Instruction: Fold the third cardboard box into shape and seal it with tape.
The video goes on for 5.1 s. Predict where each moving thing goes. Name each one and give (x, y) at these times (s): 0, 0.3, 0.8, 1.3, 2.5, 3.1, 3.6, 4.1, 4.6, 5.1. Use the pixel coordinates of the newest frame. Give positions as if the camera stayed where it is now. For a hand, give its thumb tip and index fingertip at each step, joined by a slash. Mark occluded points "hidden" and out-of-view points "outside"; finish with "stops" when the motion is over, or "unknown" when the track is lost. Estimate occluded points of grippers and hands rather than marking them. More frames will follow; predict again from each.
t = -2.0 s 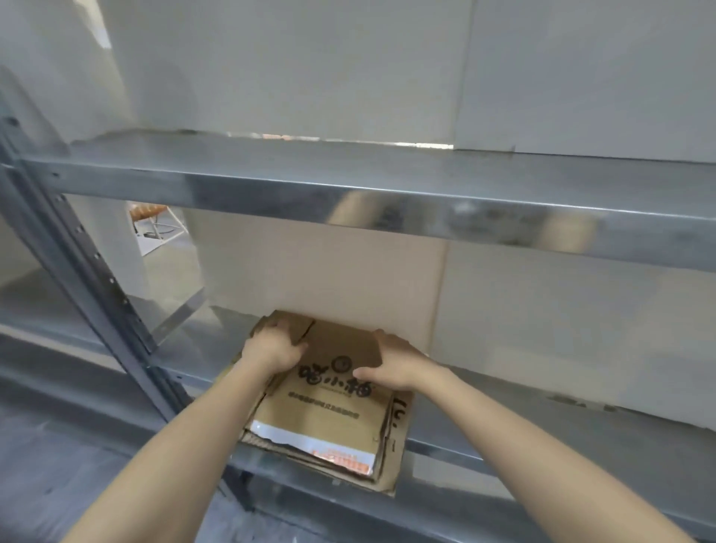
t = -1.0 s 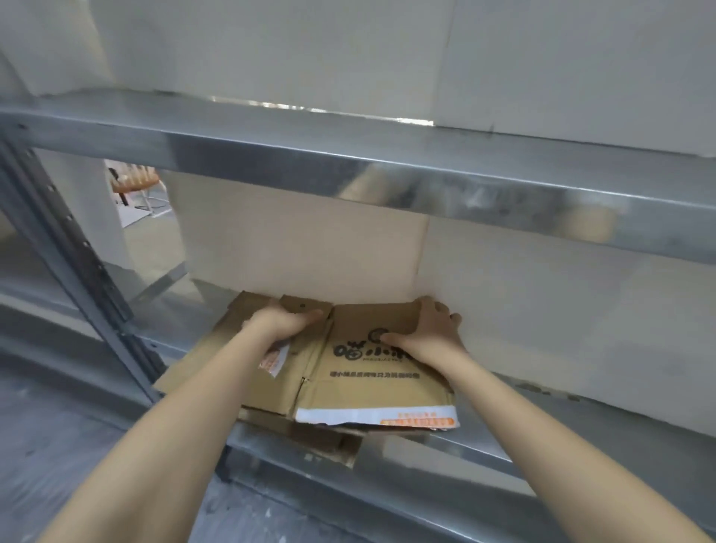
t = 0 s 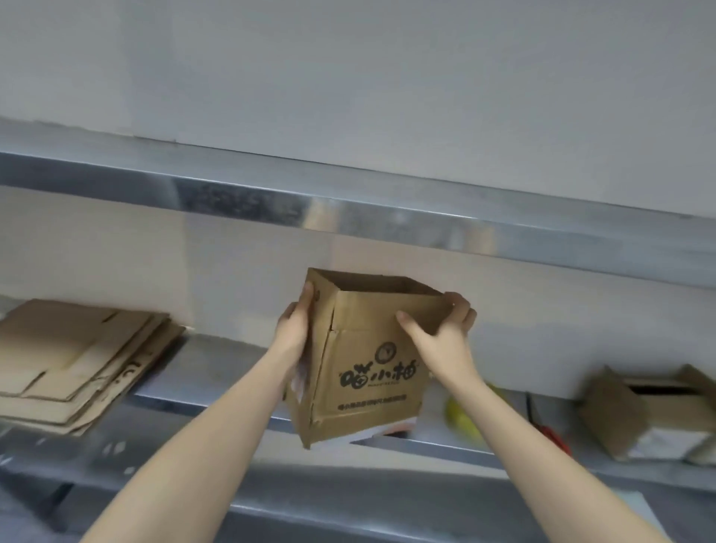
brown cardboard box with black logo: (364, 358) (394, 357) stops
left hand: (309, 278)/(319, 301) (346, 284)/(366, 308) (362, 278)/(368, 301) (361, 293)/(359, 307) (364, 319)/(366, 302) (376, 320)/(364, 306) (359, 315)/(360, 308) (369, 322)/(363, 306) (355, 318)/(363, 307) (363, 296)/(365, 305)
right hand: (397, 313)/(445, 291) (417, 323)/(461, 290) (413, 340)/(462, 299) (411, 347)/(463, 297) (415, 347)/(450, 296) (408, 364)/(440, 328) (409, 355)/(442, 323) (407, 352)/(439, 322) (423, 358)/(442, 330) (428, 325)/(450, 301)

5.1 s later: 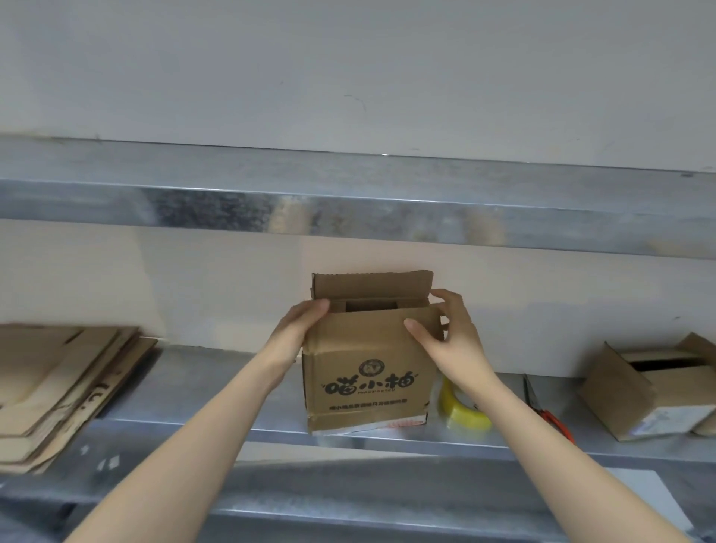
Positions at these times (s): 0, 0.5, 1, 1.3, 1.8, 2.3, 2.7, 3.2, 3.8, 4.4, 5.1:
yellow tape roll: (468, 405) (468, 405) (468, 405) (468, 405) (474, 404) (499, 346) (441, 279) (396, 294) (397, 295) (409, 280) (431, 318)
left hand: (331, 295)/(337, 303) (333, 315)/(326, 307) (337, 311)/(329, 320) (354, 293)/(346, 295) (357, 299)/(355, 305) (353, 307)/(365, 303) (391, 299)/(373, 270) (399, 331)/(381, 281) (391, 304)/(380, 292) (402, 280)/(392, 277) (418, 287)/(405, 297)
right hand: (406, 320)/(429, 290) (400, 319)/(419, 272) (404, 318)/(406, 306) (414, 308)/(413, 296) (459, 388)/(464, 374) (482, 369)/(477, 341) (433, 310)/(425, 277) (390, 321)/(388, 294) (381, 316)/(391, 302) (384, 285)/(389, 283) (406, 290)/(401, 293)

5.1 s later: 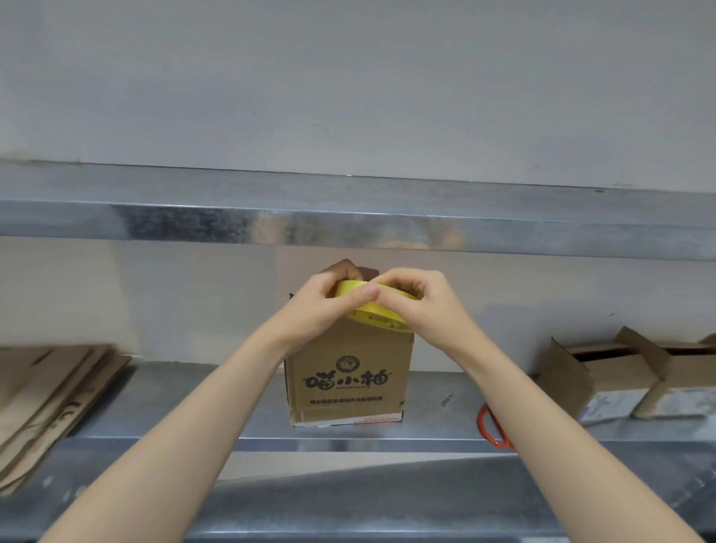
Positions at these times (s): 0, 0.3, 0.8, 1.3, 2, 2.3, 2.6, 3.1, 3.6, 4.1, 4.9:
yellow tape roll: (377, 306) (378, 317) (380, 325) (376, 317) (388, 321) (405, 342) (400, 333) (405, 333) (415, 338) (414, 352) (425, 331)
left hand: (375, 288)/(367, 298) (370, 289)/(375, 309) (373, 279)/(382, 309) (363, 270)/(365, 293) (369, 271)/(384, 296) (416, 281)/(399, 321) (390, 278)/(388, 306) (390, 275)/(389, 309) (399, 275)/(384, 308) (428, 281)/(394, 319) (413, 271)/(407, 307)
right hand: (367, 291)/(363, 295) (397, 315)/(366, 306) (390, 311)/(375, 312) (400, 314)/(380, 313) (409, 319)/(393, 322) (398, 313)/(394, 327) (409, 316)/(392, 335) (417, 317)/(394, 327) (424, 329)/(401, 339) (397, 325)/(398, 343) (433, 316)/(414, 332)

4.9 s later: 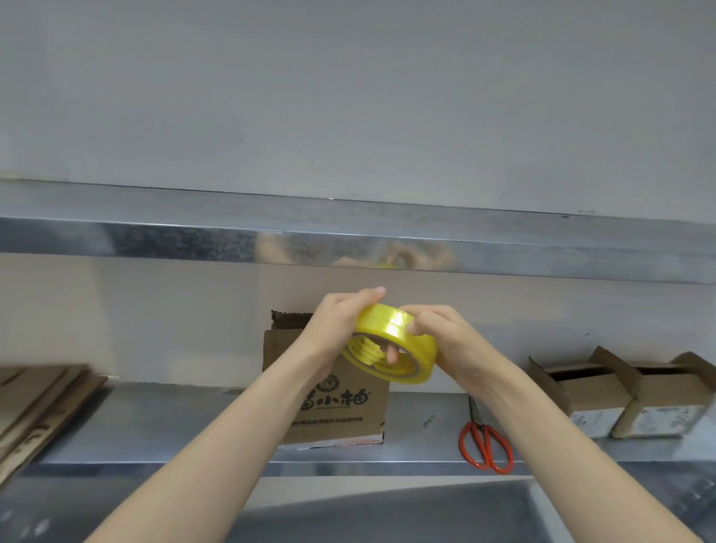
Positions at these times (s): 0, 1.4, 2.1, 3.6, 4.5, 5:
yellow tape roll: (389, 344) (382, 344) (401, 354) (420, 359) (404, 348) (400, 361)
left hand: (388, 289)/(382, 324) (381, 298)/(380, 296) (387, 327)/(392, 313) (393, 342)/(396, 345) (391, 318)/(393, 310) (400, 308)/(400, 307)
right hand: (405, 332)/(388, 348) (382, 329)/(366, 341) (393, 326)/(385, 344) (407, 343)/(402, 357) (398, 336)/(383, 338) (409, 340)/(423, 325)

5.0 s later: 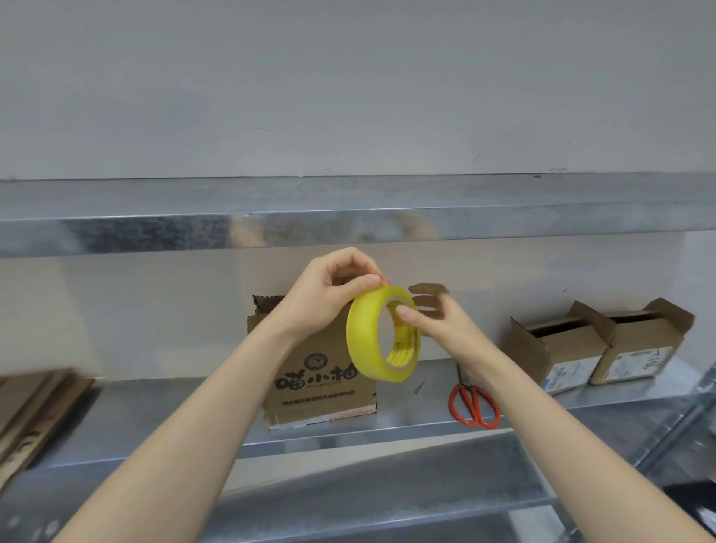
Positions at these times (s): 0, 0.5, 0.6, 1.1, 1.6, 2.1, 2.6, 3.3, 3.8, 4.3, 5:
yellow tape roll: (383, 333) (399, 339) (405, 340) (401, 316) (363, 269) (350, 263) (349, 272) (339, 287) (322, 293) (323, 298) (320, 303)
left hand: (378, 281)/(377, 280) (336, 280)/(337, 279) (335, 286)/(338, 285) (295, 275)/(287, 272) (274, 273)/(255, 267) (275, 270)/(271, 281) (276, 288)/(272, 294) (267, 303)/(276, 312) (255, 297)/(263, 312) (250, 301)/(249, 308) (244, 321)/(250, 334)
right hand: (390, 311)/(403, 296) (375, 308)/(390, 323) (380, 310)/(408, 326) (391, 309)/(403, 309) (331, 303)/(346, 259) (335, 272)/(352, 272) (329, 302)/(330, 276) (325, 324)/(338, 289) (316, 328)/(315, 281) (314, 329)/(305, 278) (313, 333)/(303, 287)

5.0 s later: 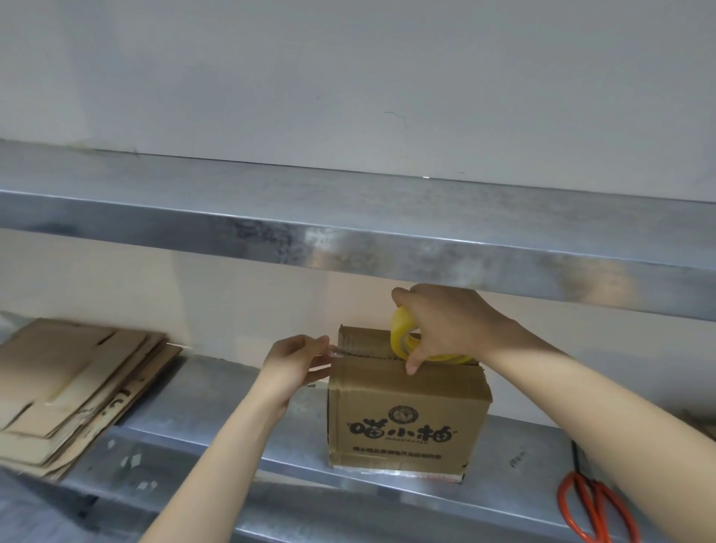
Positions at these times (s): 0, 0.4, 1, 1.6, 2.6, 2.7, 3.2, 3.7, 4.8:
yellow tape roll: (418, 336) (418, 336) (414, 334) (405, 332) (439, 337) (440, 338) (436, 334) stops
left hand: (327, 337)/(331, 354) (326, 323)/(333, 338) (329, 319)/(340, 329) (336, 316)/(339, 332) (339, 320)/(339, 335) (340, 321)/(338, 335) (331, 324)/(335, 339) (323, 333)/(327, 344) (388, 316)/(384, 297)
right hand: (405, 373)/(401, 312) (404, 371)/(403, 311) (408, 369)/(388, 298) (416, 364)/(376, 298) (413, 363)/(418, 314) (414, 363)/(420, 315) (406, 359)/(409, 314) stops

